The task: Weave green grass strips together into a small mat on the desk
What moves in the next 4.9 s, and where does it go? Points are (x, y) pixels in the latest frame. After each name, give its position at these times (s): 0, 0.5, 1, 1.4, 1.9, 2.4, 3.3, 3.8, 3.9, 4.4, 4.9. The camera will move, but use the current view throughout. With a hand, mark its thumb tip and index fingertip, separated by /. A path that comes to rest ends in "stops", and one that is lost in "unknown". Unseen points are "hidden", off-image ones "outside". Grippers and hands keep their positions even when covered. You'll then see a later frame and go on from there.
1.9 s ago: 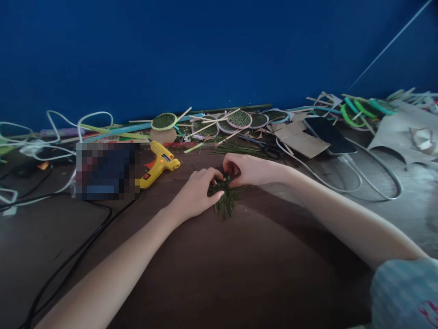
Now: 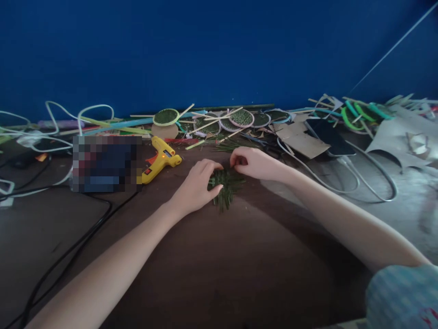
left hand: (219, 185)/(222, 172) (218, 185)/(220, 171) (219, 186)/(219, 171) (218, 185)/(219, 171) (218, 185)/(219, 172) (218, 183)/(219, 173) (223, 190)/(225, 192) (232, 200)/(228, 195) (234, 204)/(229, 197) (219, 181)/(219, 181) (202, 168)/(203, 170)
right hand: (239, 169)/(234, 167) (229, 176)/(228, 174) (232, 176)/(230, 174) (235, 175)/(229, 175) (235, 175)/(229, 175) (238, 174)/(230, 172) (253, 152)/(247, 149) (249, 149)/(244, 150) (249, 147)/(245, 149) (249, 148)/(246, 149) (250, 149)/(250, 148)

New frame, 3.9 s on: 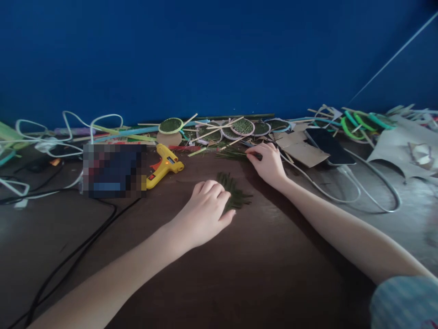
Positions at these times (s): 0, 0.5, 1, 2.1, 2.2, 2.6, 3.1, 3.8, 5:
woven green grass mat: (229, 196) (228, 198) (226, 198) (226, 198) (226, 198) (226, 198) (226, 198) (231, 206) (227, 207)
thin green grass strip: hidden hidden (237, 154) (223, 171) (221, 175) (220, 177) (226, 161) (231, 159) (220, 162)
left hand: (233, 211)/(229, 203) (219, 188)/(219, 187) (203, 175)/(205, 176) (205, 167)/(210, 175) (211, 173)/(212, 179) (206, 176)/(204, 183) (206, 171)/(206, 168) (233, 214)/(235, 210) (198, 159)/(204, 170)
right hand: (249, 155)/(245, 157) (249, 156)/(246, 156) (250, 157)/(250, 156) (240, 168)/(238, 173) (237, 173)/(234, 178) (235, 171)/(234, 174) (243, 158)/(246, 165) (249, 157)/(247, 156) (240, 159)/(237, 160)

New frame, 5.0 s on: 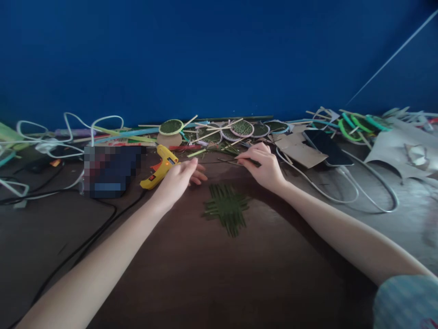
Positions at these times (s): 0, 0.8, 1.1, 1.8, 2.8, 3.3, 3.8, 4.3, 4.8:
thin green grass strip: (220, 163) (220, 165) (217, 168) (219, 171) (216, 181) (217, 183) stops
left hand: (198, 160)/(204, 171) (199, 165)/(201, 174) (204, 168)/(205, 175) (208, 177)/(207, 173) (222, 207)/(209, 187) (220, 206)/(214, 188) (220, 206)/(215, 185) (219, 206)/(216, 189) (220, 203)/(214, 194)
right hand: (240, 160)/(237, 161) (246, 151)/(237, 159) (233, 169)/(226, 168) (233, 172)/(232, 175) (235, 173)/(236, 178) (232, 185)/(235, 189) stops

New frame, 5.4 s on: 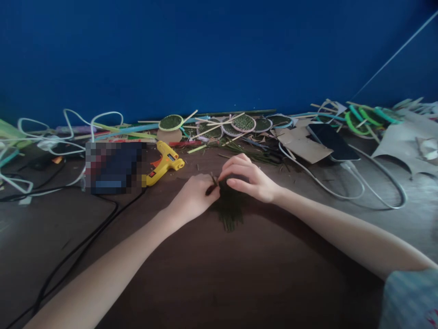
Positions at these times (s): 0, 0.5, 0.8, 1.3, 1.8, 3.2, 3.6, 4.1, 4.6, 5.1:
thin green grass strip: (213, 178) (207, 179) (207, 178) (207, 178) (206, 178) (206, 179) (214, 182) (218, 186) stops
left hand: (217, 189)/(216, 196) (211, 184)/(213, 198) (212, 183)/(212, 198) (210, 185)/(212, 198) (211, 184)/(212, 198) (210, 184)/(213, 197) (212, 186)/(215, 195) (213, 189)/(221, 191) (208, 189)/(215, 186) (211, 189)/(219, 189)
right hand: (226, 182)/(221, 184) (226, 188)/(217, 179) (225, 186)/(217, 178) (224, 184)/(220, 179) (224, 184)/(219, 180) (222, 188)/(223, 191) (226, 189)/(224, 193) (234, 181)/(230, 187) (227, 188)/(234, 185) (228, 187)/(234, 184)

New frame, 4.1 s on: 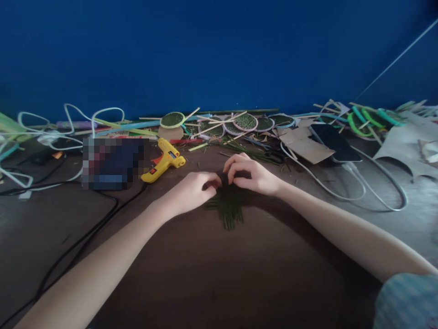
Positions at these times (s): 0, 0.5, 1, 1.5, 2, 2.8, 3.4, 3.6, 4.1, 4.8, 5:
left hand: (214, 188)/(222, 189) (209, 187)/(216, 185) (212, 187)/(220, 188) (215, 187)/(219, 187) (217, 190)/(221, 189) (216, 190)/(221, 189) (216, 188)/(220, 188) (222, 190)/(220, 189) (219, 188)/(221, 192) stops
right hand: (235, 180)/(231, 186) (228, 187)/(235, 183) (229, 185)/(235, 183) (239, 182)/(241, 177) (239, 192)/(238, 182) (236, 189)/(239, 177) (238, 184)/(247, 181) (230, 182)/(237, 181) (229, 179)/(227, 178) (231, 184)/(226, 182) (231, 185)/(226, 183)

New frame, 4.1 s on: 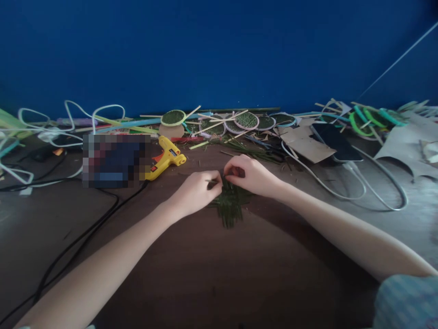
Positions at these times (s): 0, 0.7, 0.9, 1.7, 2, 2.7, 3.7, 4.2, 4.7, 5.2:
thin green grass strip: (214, 181) (214, 181) (214, 181) (215, 179) (220, 182) (223, 182) (225, 182) (222, 179) (223, 182) (223, 182)
right hand: (230, 177)/(228, 176) (232, 182)/(227, 180) (232, 183)/(227, 181) (232, 183)/(229, 185) (230, 185)/(230, 185) (232, 183)/(233, 179) (232, 176)/(231, 175) (231, 170)/(225, 175) (233, 182)/(231, 178) (232, 184)/(230, 178)

